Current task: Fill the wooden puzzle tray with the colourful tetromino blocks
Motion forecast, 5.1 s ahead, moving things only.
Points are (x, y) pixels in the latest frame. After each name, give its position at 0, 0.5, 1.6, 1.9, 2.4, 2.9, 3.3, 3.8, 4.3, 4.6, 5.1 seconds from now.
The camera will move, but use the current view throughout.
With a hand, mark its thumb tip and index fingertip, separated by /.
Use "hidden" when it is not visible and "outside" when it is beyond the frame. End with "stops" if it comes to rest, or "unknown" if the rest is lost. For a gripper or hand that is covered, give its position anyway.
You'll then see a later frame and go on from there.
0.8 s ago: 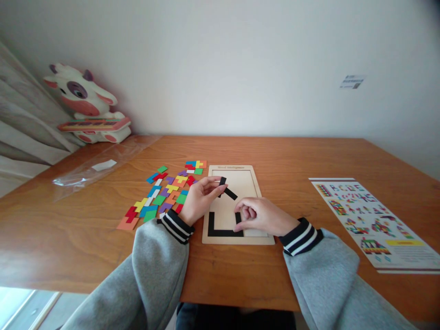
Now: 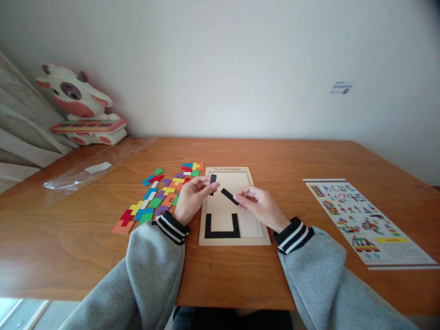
black bar piece: (230, 196) (217, 207) stops
black bar piece: (212, 183) (210, 181) (214, 184) (215, 184) (223, 194) (234, 196) (234, 206) stops
left hand: (220, 185)/(214, 182) (216, 181)/(211, 179) (221, 185)/(215, 183) (222, 186)/(216, 184) (229, 199)/(223, 196) (224, 212)/(227, 209) (222, 212)/(224, 211) (212, 219)/(215, 204) (209, 230)/(216, 196) (214, 229)/(219, 199) (215, 236)/(223, 199)
right hand: (234, 198)/(235, 198) (219, 206)/(217, 206) (219, 212)/(217, 210) (216, 212)/(213, 209) (227, 191)/(227, 190) (239, 193)/(237, 192) (238, 205)/(237, 205) (231, 215)/(233, 205) (232, 224)/(234, 204) (233, 225)/(234, 204) (236, 236)/(233, 217)

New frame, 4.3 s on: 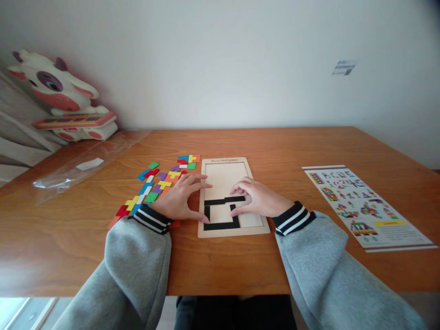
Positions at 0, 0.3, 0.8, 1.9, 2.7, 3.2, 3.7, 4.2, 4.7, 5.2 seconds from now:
black bar piece: (207, 217) (210, 217) (213, 217) (222, 217) (222, 219) (221, 219) (220, 218) (216, 219) stops
black bar piece: (222, 225) (222, 225) (226, 226) (237, 227) (237, 227) (237, 227) (234, 228) stops
black bar piece: (235, 216) (236, 216) (238, 214) (250, 216) (250, 218) (249, 216) (246, 216) stops
left hand: (207, 222)/(213, 188) (212, 221)/(216, 190) (213, 228)/(220, 191) (224, 226)/(228, 201) (221, 220)/(228, 205) (222, 226)/(230, 203) (220, 226)/(229, 205) (218, 230)/(226, 200) (209, 217)/(222, 203) (210, 219)/(222, 203)
right hand: (230, 215)/(231, 196) (231, 217)/(231, 196) (235, 227)/(231, 208) (245, 205)/(236, 197) (247, 211)/(239, 206) (248, 218)/(237, 195) (245, 218)/(235, 198) (246, 217)/(236, 200) (250, 216)/(239, 199) (249, 221)/(238, 202)

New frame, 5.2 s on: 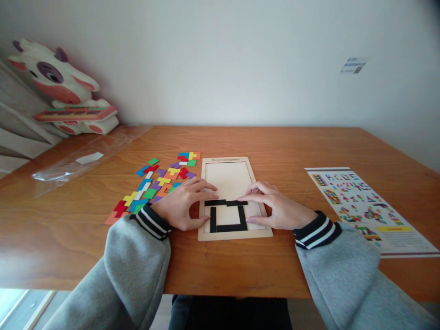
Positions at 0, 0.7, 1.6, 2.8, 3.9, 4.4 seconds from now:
small white block: (148, 174) (148, 174) (148, 174) hidden hidden (205, 213)
left hand: (208, 217)/(221, 202) (208, 218)/(221, 202) (206, 228)/(216, 203) (181, 178)/(184, 169) (181, 175)/(182, 171) (212, 209)/(213, 203)
right hand: (248, 221)/(237, 202) (246, 223)/(236, 204) (247, 226)/(236, 205) (248, 205)/(238, 190) (249, 200)/(242, 189) (249, 199)/(243, 192)

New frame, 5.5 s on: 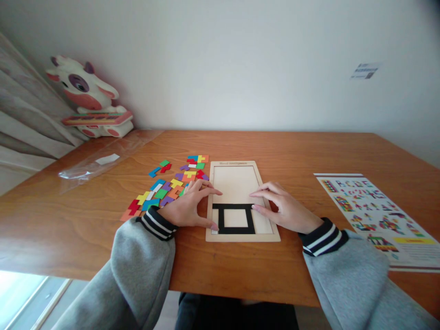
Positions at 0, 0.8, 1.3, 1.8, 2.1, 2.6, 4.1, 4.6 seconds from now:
small white block: (192, 166) (192, 166) hidden hidden hidden (251, 201) (252, 229) (254, 231)
left hand: (217, 230)/(222, 196) (176, 173)/(180, 170) (188, 170)/(194, 171) (194, 170)/(197, 172) (212, 176)/(215, 175) (247, 204)/(246, 200) (207, 228)/(217, 181) (216, 231)/(224, 191)
right hand: (255, 207)/(249, 198) (257, 204)/(250, 196) (257, 203)/(251, 195) (257, 202)/(251, 193) (258, 199)/(253, 191) (257, 201)/(254, 202) (248, 231)/(256, 214) (248, 226)/(246, 217)

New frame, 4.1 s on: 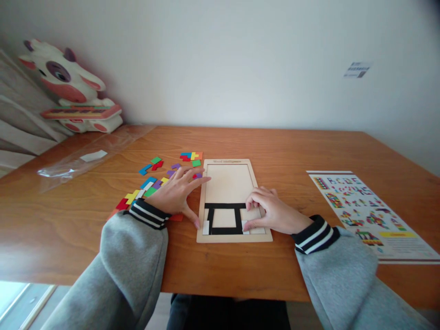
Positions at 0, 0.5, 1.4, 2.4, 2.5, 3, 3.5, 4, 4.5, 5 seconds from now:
left hand: (200, 227)/(210, 179) (209, 230)/(217, 189) (207, 231)/(216, 190) (209, 229)/(216, 191) (209, 229)/(216, 191) (209, 230)/(216, 191) (208, 229)/(216, 191) (208, 231)/(216, 191) (211, 227)/(216, 191) (210, 227)/(216, 192)
right hand: (241, 229)/(249, 212) (241, 224)/(239, 215) (221, 244)/(213, 226) (233, 233)/(222, 214) (242, 223)/(232, 198) (242, 229)/(232, 203) (222, 252)/(212, 225) (229, 231)/(216, 210) (236, 217)/(224, 201) (243, 223)/(232, 196)

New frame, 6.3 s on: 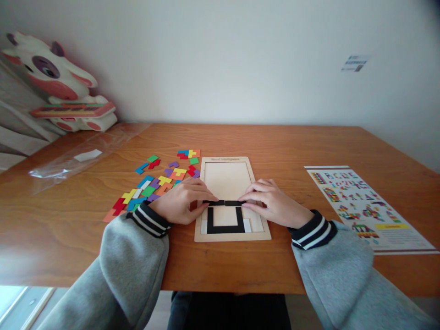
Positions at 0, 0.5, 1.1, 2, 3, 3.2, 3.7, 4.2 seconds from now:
small white block: (145, 185) (145, 185) (145, 185) hidden hidden (202, 216) stops
left hand: (208, 203)/(220, 203) (209, 205)/(218, 205) (205, 198)/(214, 197) (151, 182)/(152, 180) (199, 211)/(205, 219) (199, 213)/(205, 221) (205, 210)/(205, 191) (207, 211)/(203, 185)
right hand: (243, 205)/(239, 203) (244, 206)/(238, 203) (243, 204)/(237, 202) (248, 194)/(242, 191) stops

